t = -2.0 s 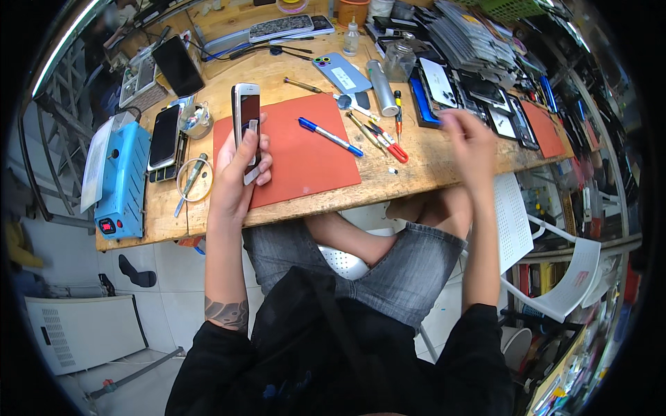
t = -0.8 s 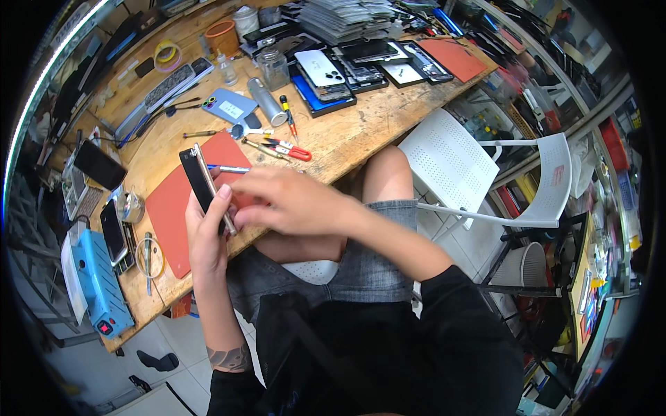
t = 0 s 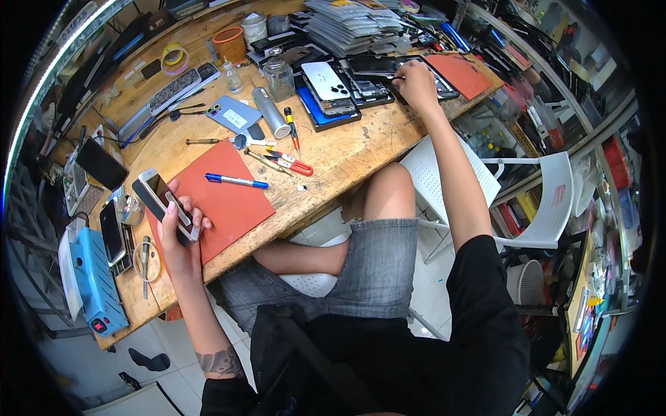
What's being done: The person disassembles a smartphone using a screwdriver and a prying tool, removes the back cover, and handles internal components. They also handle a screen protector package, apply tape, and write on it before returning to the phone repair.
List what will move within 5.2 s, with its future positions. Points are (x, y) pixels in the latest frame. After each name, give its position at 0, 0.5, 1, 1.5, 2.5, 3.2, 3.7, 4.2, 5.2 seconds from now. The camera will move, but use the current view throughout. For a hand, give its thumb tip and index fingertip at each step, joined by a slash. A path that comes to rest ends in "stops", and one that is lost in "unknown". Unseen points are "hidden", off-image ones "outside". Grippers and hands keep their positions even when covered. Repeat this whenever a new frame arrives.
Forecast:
white smartphone with labeled screen: (164, 205) (168, 204) (172, 202) (171, 202) (163, 211) (152, 217) (207, 175) (234, 173) (199, 201)
phone back cover with gray inner face: (159, 196) (156, 201) (161, 200) (158, 200) (152, 211) (146, 224) (201, 171) (232, 170) (173, 186)
black tray with white lining: (400, 88) (400, 88) (403, 84) (431, 124) (211, 183) (170, 174) stops
black phone screen: (375, 67) (356, 62) (363, 71) stops
blue and white marker: (236, 181) (236, 181) (236, 181) (236, 181) hidden (252, 159) (262, 139) (292, 138) (292, 138)
left hand: (169, 204)/(178, 181) (176, 205)/(179, 181) (183, 204)/(182, 180) (180, 205)/(180, 180) (174, 206)/(166, 187) (164, 204)/(150, 199) (223, 181)/(203, 164) (251, 193)/(220, 164) (171, 201)/(207, 171)
right hand: (397, 82)/(400, 77) (350, 83)/(356, 82) (415, 114)/(418, 109) (439, 156)/(438, 151) (233, 211)/(226, 210) (264, 162)/(242, 135) (252, 153)/(254, 134) (235, 191)/(230, 157) (219, 199)/(217, 171)

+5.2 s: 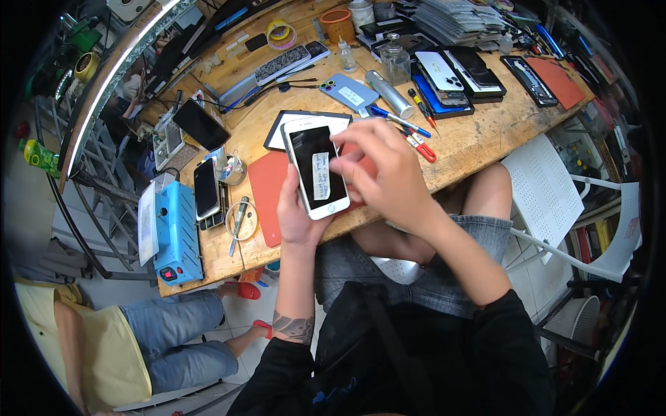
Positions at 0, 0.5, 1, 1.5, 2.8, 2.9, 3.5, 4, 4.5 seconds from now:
white smartphone with labeled screen: (315, 168) (322, 192) (296, 206) (307, 188) (386, 156) (388, 156) (388, 157) (368, 174) (383, 186)
phone back cover with gray inner face: (288, 151) (297, 175) (269, 191) (290, 178) (302, 151) (310, 132) (327, 126) stops
left hand: (285, 165)/(326, 141) (293, 192)/(337, 175) (261, 203)/(315, 177) (301, 189)/(314, 170) (301, 145)/(317, 141) (311, 126)/(317, 129) (324, 114)/(317, 105) (371, 173)/(370, 159) (387, 190)/(385, 173)
right hand: (340, 168)/(342, 141) (323, 152)/(321, 139) (330, 126)/(331, 116) (329, 224)/(335, 180) (397, 180)/(387, 166) (396, 180)/(388, 161) (401, 180)/(390, 163) (386, 209)/(376, 178) (394, 199)/(385, 195)

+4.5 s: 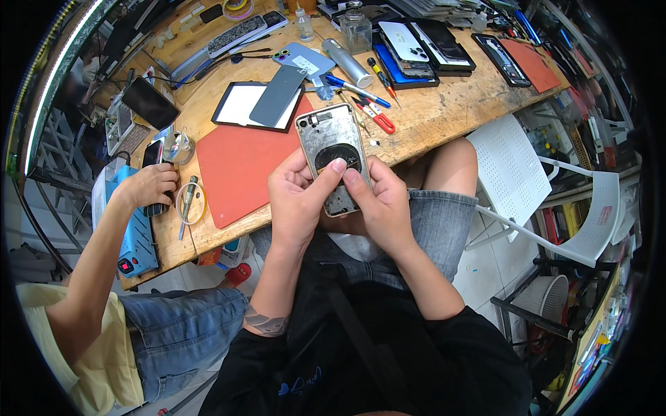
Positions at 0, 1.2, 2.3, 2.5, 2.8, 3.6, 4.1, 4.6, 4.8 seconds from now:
white smartphone with labeled screen: (335, 159) (292, 170) (233, 141) (232, 140) (238, 129) (207, 141) stops
black, yellow and red screwdriver: (382, 78) (382, 78) (378, 71) (377, 69) (378, 37) (191, 58) (187, 55) (214, 58) (205, 57)
left hand: (340, 163)/(338, 145) (251, 163)/(254, 143) (251, 144)/(256, 125) (246, 144)/(253, 124) (248, 131)/(252, 110) (222, 135)/(224, 126) (221, 134)/(222, 125) (225, 134)/(224, 125) (226, 133)/(225, 125)
right hand: (347, 173)/(338, 168) (321, 196)/(318, 164) (346, 55)/(345, 47) (379, 75)/(388, 72) (377, 43)/(386, 43) (187, 52)/(198, 28) (177, 65)/(197, 34) (214, 86)/(203, 44) (200, 87)/(201, 41)

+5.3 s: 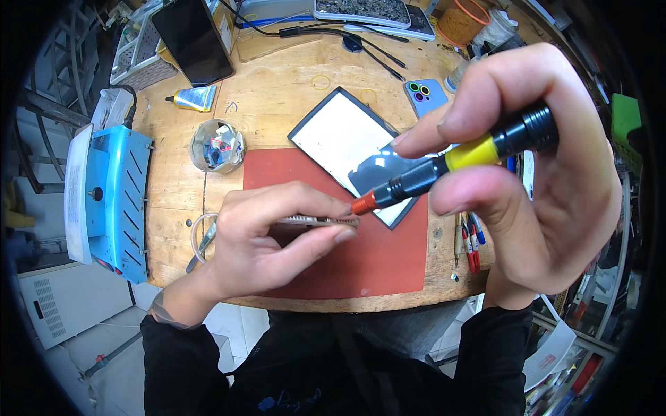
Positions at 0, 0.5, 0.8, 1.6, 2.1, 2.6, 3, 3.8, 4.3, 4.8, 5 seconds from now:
white smartphone with labeled screen: (310, 225) (311, 229) (312, 231) (308, 216) (308, 217) (308, 219) (314, 215) (313, 215) (320, 214) (320, 218) (315, 214)
black, yellow and red screwdriver: (450, 163) (454, 171) (453, 168) (450, 150) (415, 146) (421, 150) (427, 158) (429, 144) (426, 133) (436, 149) (428, 140)
left hand: (335, 232)/(342, 215) (337, 232)/(342, 214) (336, 235)/(341, 217) (340, 228)/(349, 210) (334, 225)/(347, 206) (333, 226)/(347, 206) (336, 226)/(347, 203) (343, 225)/(354, 207) (346, 233)/(352, 203) (343, 236)/(350, 209) (343, 233)/(346, 206)
right hand: (432, 169)/(474, 79) (458, 191)/(501, 53) (444, 182)/(474, 80) (480, 138)/(488, 62) (418, 164)/(449, 52) (416, 171)/(462, 64) (381, 169)/(460, 92) (379, 174)/(439, 61) (417, 147)/(454, 75) (423, 163)/(455, 75) (410, 137)/(434, 46)

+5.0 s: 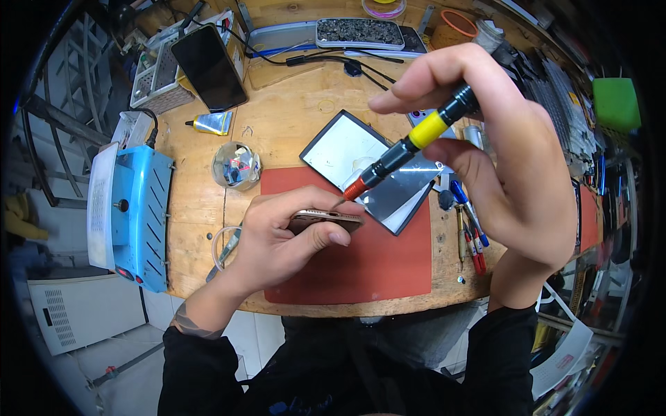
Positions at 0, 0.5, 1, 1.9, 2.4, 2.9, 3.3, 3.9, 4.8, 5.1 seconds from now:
white smartphone with labeled screen: (325, 220) (316, 219) (307, 216) (298, 216) (303, 218) (305, 219) (314, 238) (321, 235) stops
black, yellow and red screwdriver: (408, 146) (432, 124) (361, 203) (362, 157) (363, 140) (383, 113) (438, 114) (463, 141) stops
black flat prying tool: (444, 182) (444, 182) (444, 182) (444, 182) (444, 182) (444, 182) (444, 182) (453, 198) (461, 181) (483, 170)
left hand: (350, 236)/(352, 213) (335, 230)/(345, 204) (334, 224)/(324, 208) (322, 214)/(315, 192) (331, 202)/(328, 186) (320, 189)/(337, 161) (306, 186)/(349, 181) (331, 223)/(328, 208) (332, 224)/(328, 206) (327, 223)/(330, 202)
right hand: (393, 145)/(404, 71) (412, 110)/(415, 67) (347, 210)/(350, 195) (350, 205)/(359, 195) (359, 145)/(365, 143) (375, 121)/(379, 114) (442, 124)/(437, 109) (454, 203)/(461, 179) (455, 178)/(461, 163) (476, 166)/(477, 156)

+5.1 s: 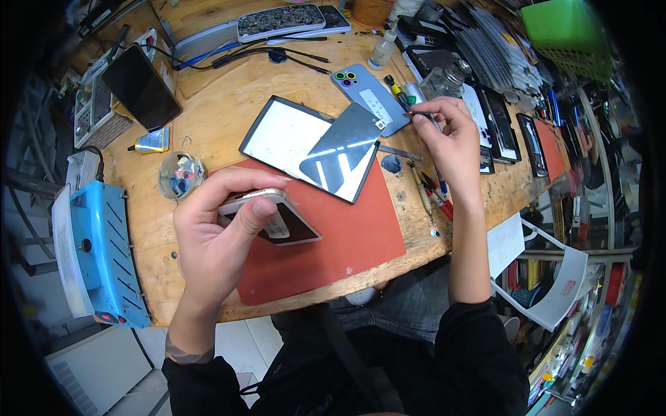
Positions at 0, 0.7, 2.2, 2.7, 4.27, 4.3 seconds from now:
white smartphone with labeled screen: (273, 217) (282, 208) (277, 215) (269, 212) (219, 175) (221, 176)
black flat prying tool: (423, 114) (326, 186) (305, 206) (303, 210) hidden hidden
left hand: (274, 203)/(274, 183) (255, 184)/(276, 164) (262, 206)/(254, 188) (268, 209)/(249, 202) (202, 170)/(186, 180) (204, 171)/(188, 182)
right hand: (419, 118)/(418, 109) (315, 189)/(320, 168) (298, 217)/(313, 200) (296, 223)/(312, 205) (266, 235)/(284, 213) (266, 234)/(281, 209)

